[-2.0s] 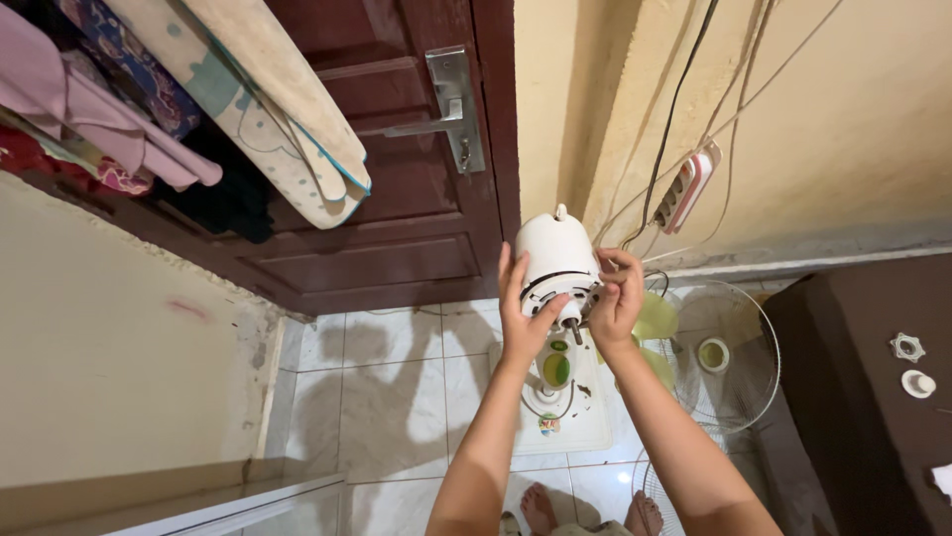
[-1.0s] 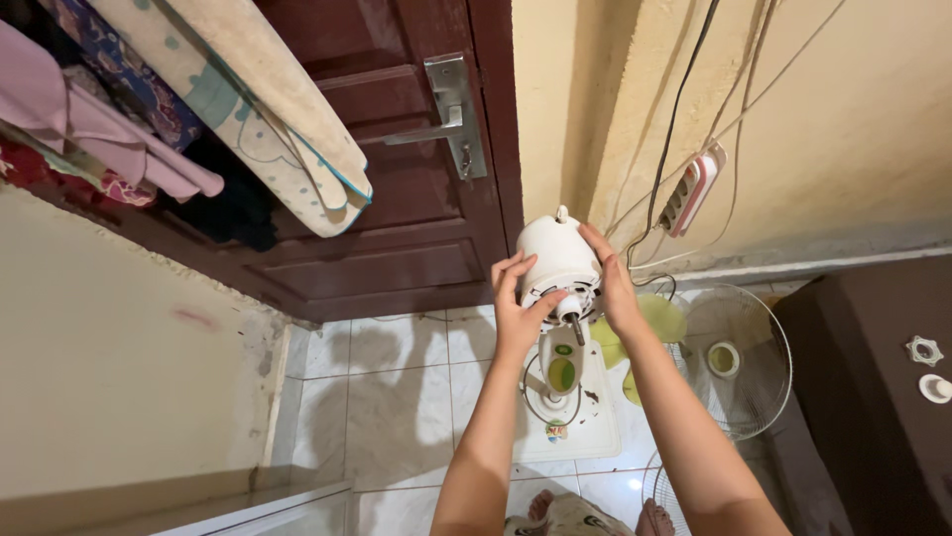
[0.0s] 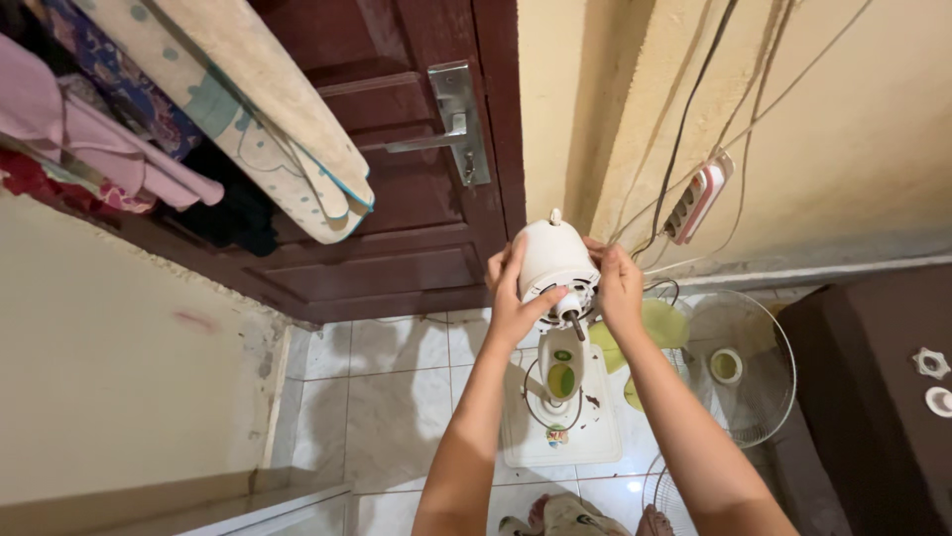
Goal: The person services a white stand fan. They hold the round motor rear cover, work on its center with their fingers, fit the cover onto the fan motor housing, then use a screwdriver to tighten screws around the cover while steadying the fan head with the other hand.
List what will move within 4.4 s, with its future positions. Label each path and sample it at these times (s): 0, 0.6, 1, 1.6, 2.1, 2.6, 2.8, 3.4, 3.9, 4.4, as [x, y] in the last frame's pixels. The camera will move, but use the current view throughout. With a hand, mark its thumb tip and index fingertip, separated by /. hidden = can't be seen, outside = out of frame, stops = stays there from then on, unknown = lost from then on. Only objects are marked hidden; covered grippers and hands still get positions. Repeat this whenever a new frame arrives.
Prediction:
left hand: [563, 293]/[525, 242] [568, 300]/[540, 241] [565, 296]/[537, 244] [560, 300]/[539, 245] [568, 299]/[544, 246] [566, 297]/[544, 247] [564, 299]/[545, 245] [541, 351]/[530, 246] [547, 343]/[536, 245] [555, 343]/[536, 299]
right hand: [610, 251]/[590, 256] [589, 299]/[588, 239] [584, 301]/[585, 246] [580, 302]/[568, 230] [549, 268]/[564, 236] [594, 327]/[590, 234] [594, 334]/[594, 234] [588, 344]/[588, 239] [587, 340]/[594, 236] [601, 302]/[593, 221]

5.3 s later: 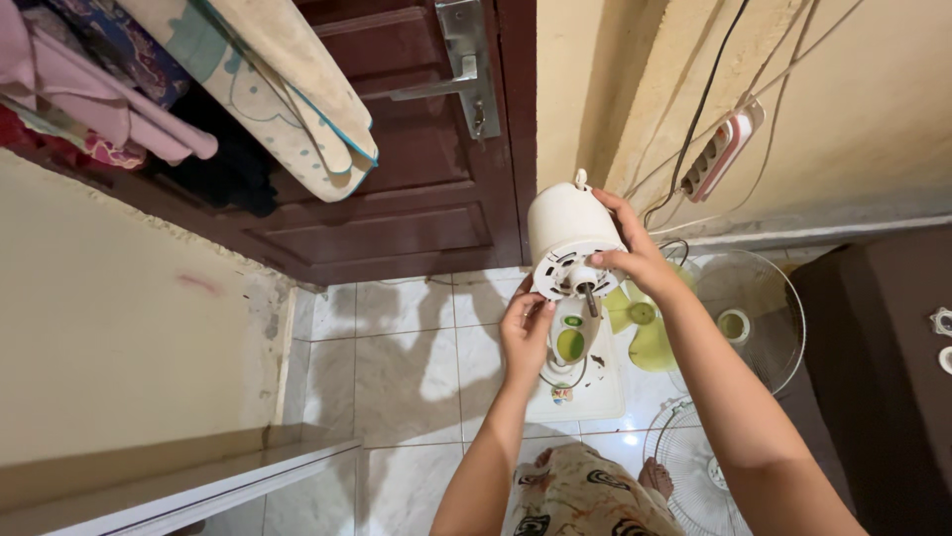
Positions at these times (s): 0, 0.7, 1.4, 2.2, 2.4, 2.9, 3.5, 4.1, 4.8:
round white vented motor cover: [577, 272] [576, 274] [579, 268] [583, 267] [582, 263] [584, 266] [582, 252] stops
left hand: [550, 308]/[546, 303] [559, 313]/[513, 214] [560, 301]/[526, 204] [570, 284]/[547, 202] [563, 281]/[532, 232] [549, 268]/[537, 264] [542, 253]/[532, 254] stops
right hand: [596, 260]/[593, 196] [591, 261]/[581, 199] [604, 266]/[603, 198] [601, 298]/[608, 202] [607, 274]/[618, 230] [618, 260]/[626, 247] [616, 242]/[623, 222] [614, 245]/[611, 216] [614, 243]/[611, 215]

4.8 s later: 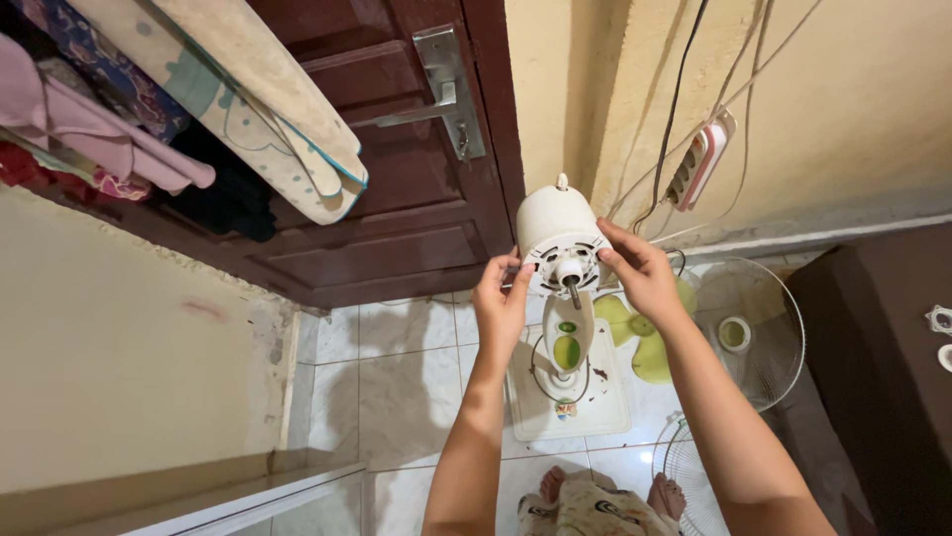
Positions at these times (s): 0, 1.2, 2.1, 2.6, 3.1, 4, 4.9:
white star-shaped lock nut: [940, 319] [940, 319] [897, 331] [904, 303] [940, 295] stops
left hand: [530, 267]/[521, 267] [861, 336]/[865, 322] [859, 344]/[867, 336] [862, 318]/[857, 301] [829, 295]/[849, 302] [822, 301]/[846, 320] [819, 301]/[848, 313]
right hand: [603, 253]/[599, 227] [856, 351]/[847, 344] [927, 382]/[925, 375] [867, 350]/[865, 330] [876, 342]/[876, 334] [872, 344]/[865, 332] [861, 348]/[855, 338]

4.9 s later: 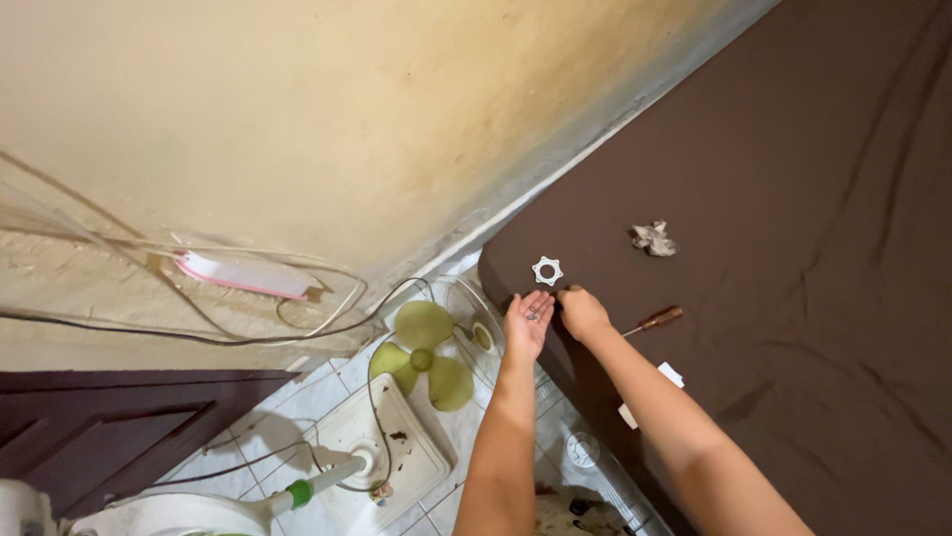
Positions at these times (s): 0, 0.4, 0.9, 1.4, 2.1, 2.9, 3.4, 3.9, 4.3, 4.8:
round white vented motor cover: outside outside outside outside outside [58, 530] [65, 519] [80, 501] [95, 487] [115, 470]
brown-handled screwdriver: [656, 320] [656, 320] [654, 306] [346, 379] [158, 513] [127, 433] [106, 439] [100, 440] [93, 443] [113, 431]
bunch of small metal screws: [531, 314] [530, 310] [490, 303] [380, 376] [210, 518] hidden hidden hidden hidden hidden
left hand: [514, 282]/[542, 279] [517, 278]/[543, 277] [489, 285]/[503, 269] [376, 358]/[372, 334] [204, 491]/[206, 477] [143, 430]/[119, 409] [139, 427]/[120, 412] [144, 421]/[126, 409] [146, 417]/[129, 405] [157, 412]/[136, 400]
right hand: [564, 306]/[559, 298] [565, 293]/[559, 284] [648, 314]/[649, 297] [391, 368]/[374, 353] [217, 475]/[211, 463] [182, 409]/[182, 407] [162, 418]/[166, 408] [154, 411]/[161, 401] [152, 414]/[165, 405] [169, 407]/[191, 399]

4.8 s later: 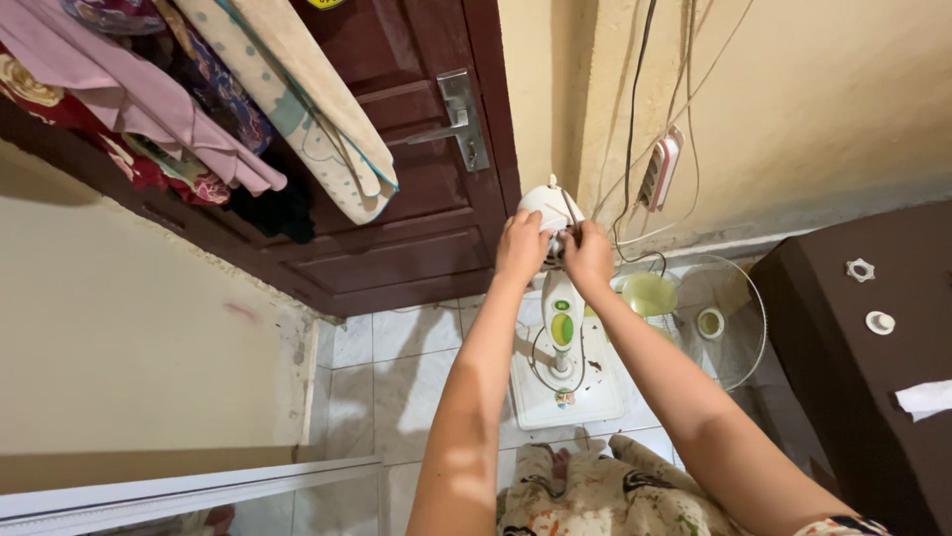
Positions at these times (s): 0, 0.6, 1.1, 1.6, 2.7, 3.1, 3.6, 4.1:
brown-handled screwdriver: [573, 217] [584, 218] [585, 250] [576, 255] [572, 252] [582, 270] [575, 268] [571, 264]
left hand: [550, 232]/[541, 218] [556, 235]/[542, 218] [554, 233]/[540, 217] [553, 231]/[539, 215] [552, 233]/[537, 213] [556, 235]/[539, 211] [555, 234]/[556, 237] [567, 242]/[573, 248]
right hand: [562, 231]/[572, 234] [557, 227]/[573, 232] [588, 269]/[590, 241] [586, 277]/[579, 253] [579, 260]/[570, 245] [561, 245]/[566, 251] [568, 249]/[575, 246] [564, 280]/[580, 255]

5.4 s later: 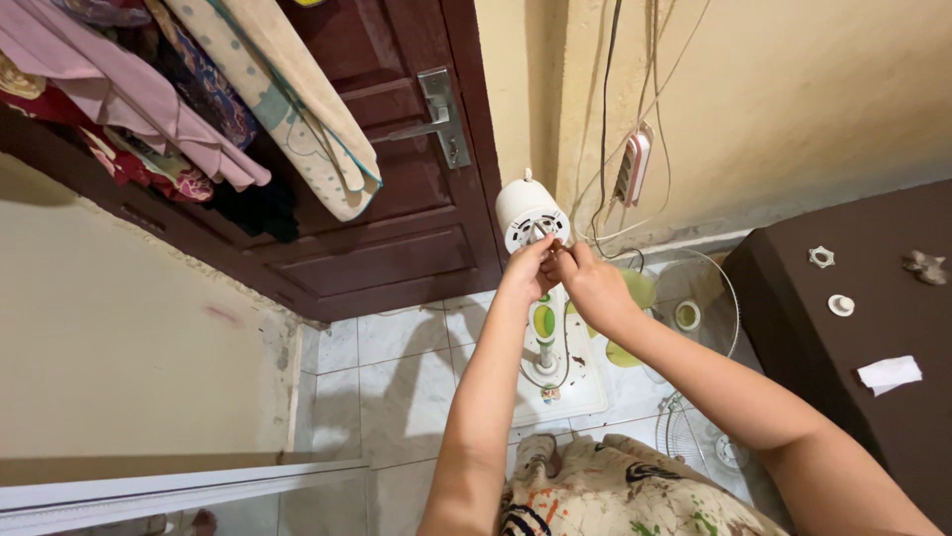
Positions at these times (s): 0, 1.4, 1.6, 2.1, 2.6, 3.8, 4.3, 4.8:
left hand: [550, 232]/[557, 244] [519, 219]/[522, 214] [521, 219]/[523, 214] [533, 222]/[526, 213] [540, 225]/[527, 213] stops
right hand: [571, 276]/[566, 260] [556, 263]/[556, 246] [571, 268]/[560, 249] [562, 255]/[563, 246] [561, 255]/[569, 251] [556, 264]/[559, 245] [571, 260]/[569, 244] [560, 263]/[557, 254]

